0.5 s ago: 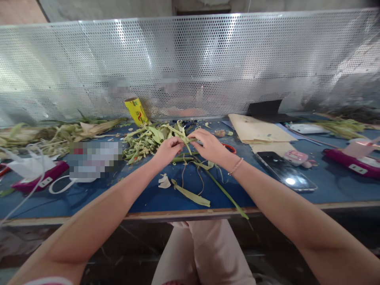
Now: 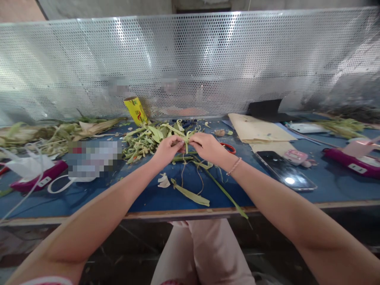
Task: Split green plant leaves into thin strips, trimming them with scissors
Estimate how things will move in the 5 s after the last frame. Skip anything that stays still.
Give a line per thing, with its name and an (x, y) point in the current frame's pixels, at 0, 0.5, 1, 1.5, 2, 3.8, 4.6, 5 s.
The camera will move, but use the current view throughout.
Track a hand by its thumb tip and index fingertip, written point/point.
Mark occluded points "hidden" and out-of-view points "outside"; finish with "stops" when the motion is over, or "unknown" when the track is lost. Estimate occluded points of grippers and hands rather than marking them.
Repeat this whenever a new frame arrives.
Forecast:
left hand: (186, 142)/(185, 146) (185, 142)/(181, 139) (186, 146)/(180, 136) (181, 144)/(181, 137) (184, 146)/(186, 140) (184, 140)/(179, 139) (189, 146)/(188, 144) (188, 144)/(183, 147)
right hand: (191, 143)/(189, 148) (190, 142)/(188, 144) (189, 146)/(187, 146) (190, 141)/(190, 140) (191, 142)/(189, 145) (188, 147)/(190, 150) (191, 148)/(195, 150) (189, 146)/(185, 140)

